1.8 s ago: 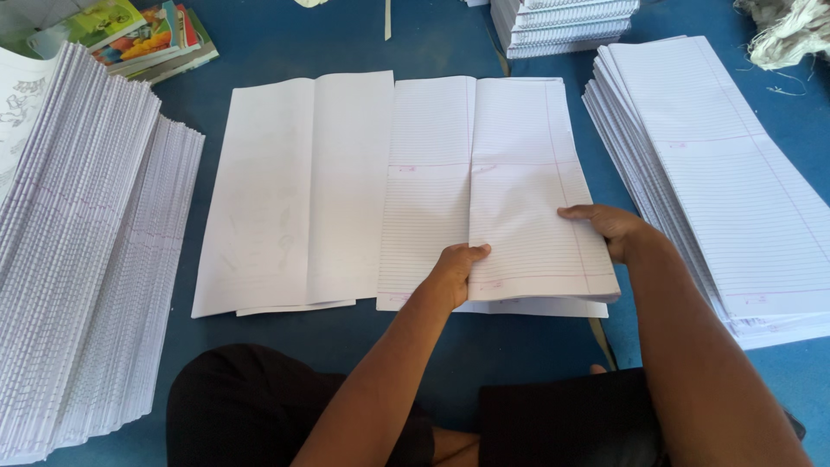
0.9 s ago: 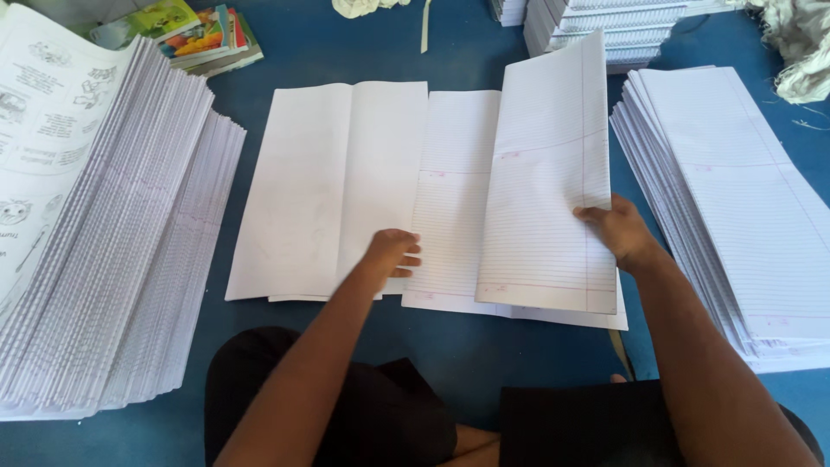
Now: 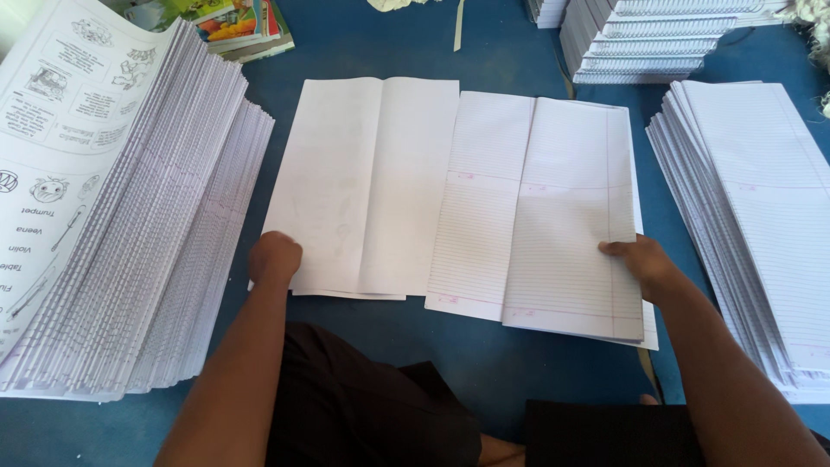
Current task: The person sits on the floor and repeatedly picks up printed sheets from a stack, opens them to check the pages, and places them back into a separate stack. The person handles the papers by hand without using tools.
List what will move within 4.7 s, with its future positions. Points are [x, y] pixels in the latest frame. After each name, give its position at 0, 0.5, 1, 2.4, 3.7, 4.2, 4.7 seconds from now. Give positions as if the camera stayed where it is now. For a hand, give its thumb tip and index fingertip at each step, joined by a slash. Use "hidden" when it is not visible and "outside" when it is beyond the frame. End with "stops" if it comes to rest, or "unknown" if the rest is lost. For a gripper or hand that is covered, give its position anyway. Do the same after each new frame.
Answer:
folded bundle of ruled paper: [576, 218] [573, 216] [573, 221] [570, 219] [567, 219] [552, 194] [461, 177]
left hand: [291, 245]/[286, 244] [270, 257]/[251, 263] [262, 250]/[256, 254] [255, 240]/[254, 247] [278, 225]/[270, 235] [307, 211]/[302, 216] [328, 207]/[331, 209]
right hand: [603, 244]/[616, 247] [598, 246]/[610, 251] [597, 249]/[611, 252] [595, 248]/[606, 250] [593, 250]/[604, 247] [579, 225]/[589, 221] [484, 207]/[494, 203]

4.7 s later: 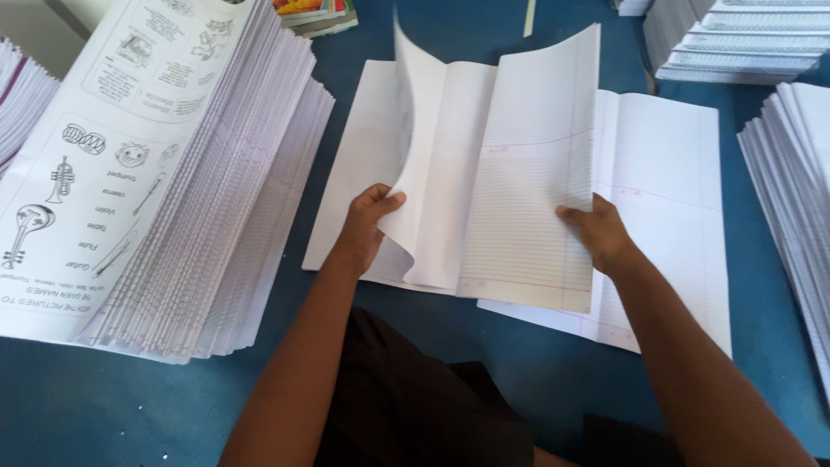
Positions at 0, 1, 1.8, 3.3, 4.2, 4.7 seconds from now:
folded bundle of ruled paper: [537, 175] [503, 233] hidden hidden hidden hidden
sheet printed with musical instruments: [428, 171] [469, 156] [480, 169] [464, 177] [498, 158] [550, 131]
left hand: [403, 196]/[404, 198] [469, 229]/[468, 232] [415, 223]/[417, 222] [428, 219]/[433, 227] [436, 196]/[446, 190] [485, 142]/[489, 130]
right hand: [562, 209]/[569, 205] [503, 200]/[509, 197] [505, 202]/[507, 198] [507, 184]/[497, 198] [546, 203]/[542, 188] [587, 215]/[586, 189]

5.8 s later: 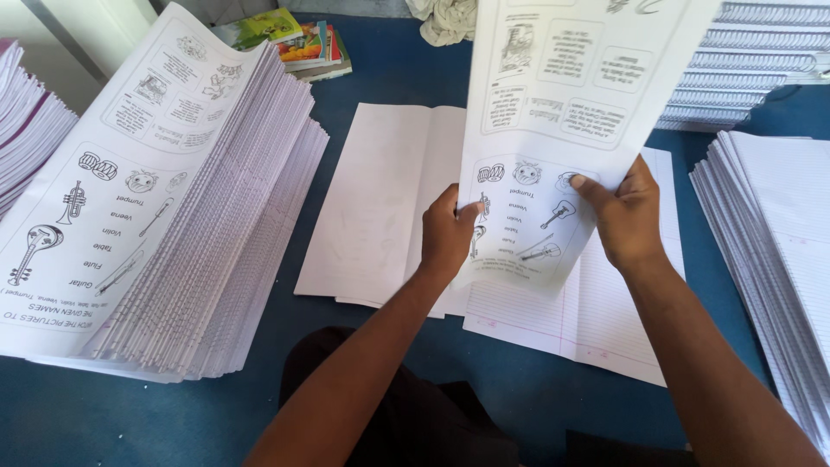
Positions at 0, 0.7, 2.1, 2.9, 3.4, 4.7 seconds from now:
sheet printed with musical instruments: [555, 136] [565, 134] [574, 130] [560, 124] [423, 102] [174, 166]
left hand: [480, 206]/[477, 199] [476, 202]/[484, 195] [483, 218]/[489, 214] [468, 196]/[472, 191] [340, 120]/[345, 121] [55, 173]/[50, 170]
right hand: [576, 179]/[585, 149] [580, 190]/[584, 163] [561, 197]/[575, 181] [558, 227]/[557, 230] [441, 182]/[444, 192] [133, 210]/[157, 219]

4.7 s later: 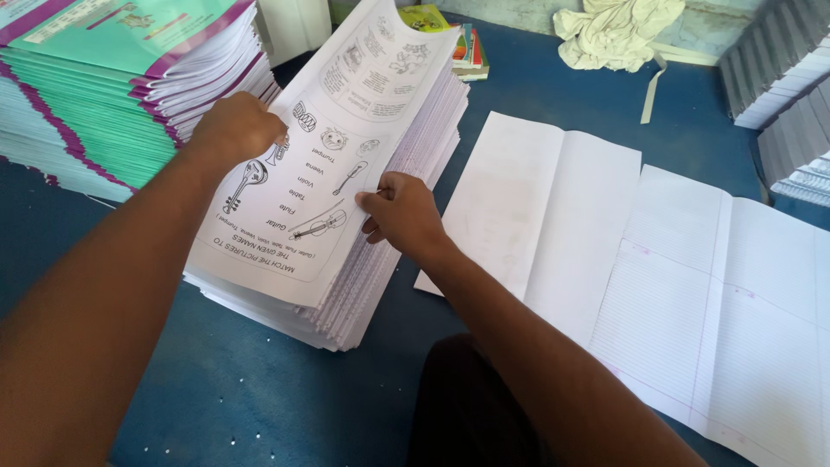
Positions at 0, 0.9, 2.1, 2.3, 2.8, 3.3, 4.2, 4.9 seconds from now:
sheet printed with musical instruments: [331, 149] [332, 155] [299, 142] stops
ruled sheet with centre crease: [713, 305] [713, 305] [713, 305] [713, 305] [790, 326] [795, 308] [800, 307] [829, 311]
left hand: [281, 141]/[271, 137] [282, 157]/[257, 136] [591, 278]/[571, 280] [598, 308]/[581, 308] [622, 346]/[601, 345] [626, 345]/[614, 353] [614, 336]/[609, 342] [673, 346]/[650, 360]
right hand: [360, 193]/[369, 204] [352, 200]/[382, 182] [688, 348]/[699, 332] [714, 389]/[726, 369] [723, 455]/[730, 398] [746, 428]/[749, 399] [708, 402]/[707, 395] [719, 407]/[718, 396]

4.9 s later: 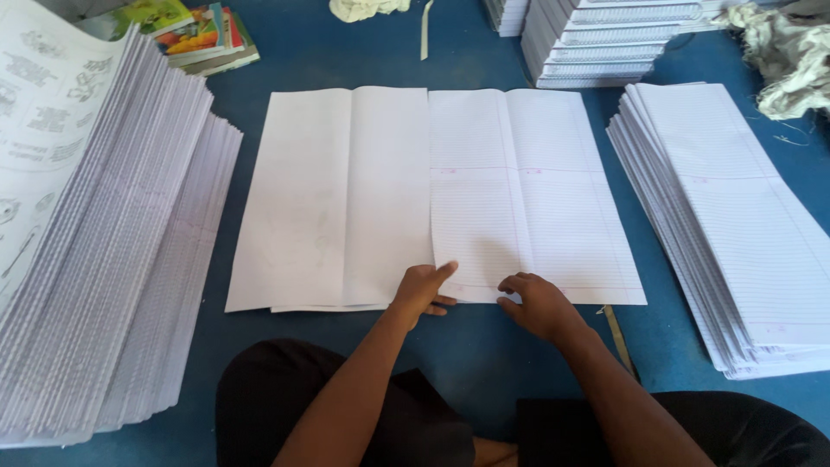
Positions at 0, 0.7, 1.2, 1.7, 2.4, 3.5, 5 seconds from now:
ruled sheet with centre crease: [521, 192] [520, 194] [523, 198] [511, 202] [507, 208] [496, 208] [494, 209]
folded bundle of ruled paper: [729, 197] [729, 197] [734, 189] [727, 193] [733, 180] [570, 188] [564, 210]
left hand: [454, 265]/[450, 282] [443, 280]/[442, 277] [442, 285]/[442, 278] [424, 281]/[426, 286] [419, 285]/[422, 289] [417, 284]/[421, 287] [419, 274]/[422, 288]
right hand: [503, 301]/[504, 291] [675, 253]/[727, 232] [699, 260]/[718, 255] [667, 255]/[711, 236] [717, 224]/[726, 205] [600, 199]/[615, 172] [596, 228]/[614, 215]

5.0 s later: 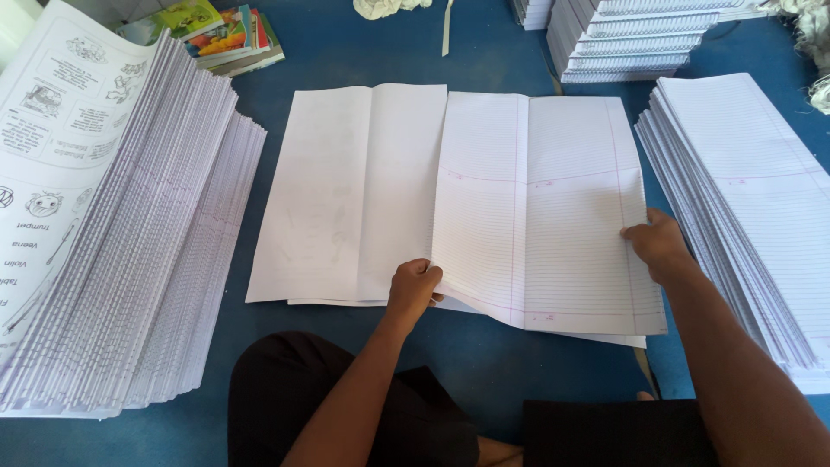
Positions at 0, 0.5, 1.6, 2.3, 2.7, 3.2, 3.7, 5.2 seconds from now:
ruled sheet with centre crease: [516, 208] [520, 208] [580, 205] [579, 201] [579, 200] [578, 204] [583, 206] [583, 196]
ruled sheet with centre crease: [610, 340] [610, 340] [610, 340] [610, 340] [610, 340] [610, 340] [481, 202] [492, 220]
left hand: [437, 271]/[439, 285] [472, 261]/[474, 263] [619, 301]/[608, 315] [535, 277]/[534, 278] [534, 268]/[536, 273] [531, 273]/[531, 275] [495, 312]/[498, 295] [561, 338]/[556, 334]
right hand: [625, 230]/[645, 216] [621, 233]/[634, 225] [610, 242]/[619, 238] [617, 234]/[630, 240] [620, 226]/[634, 230] [613, 229]/[623, 242] [618, 240]/[633, 246] [616, 226]/[627, 215]

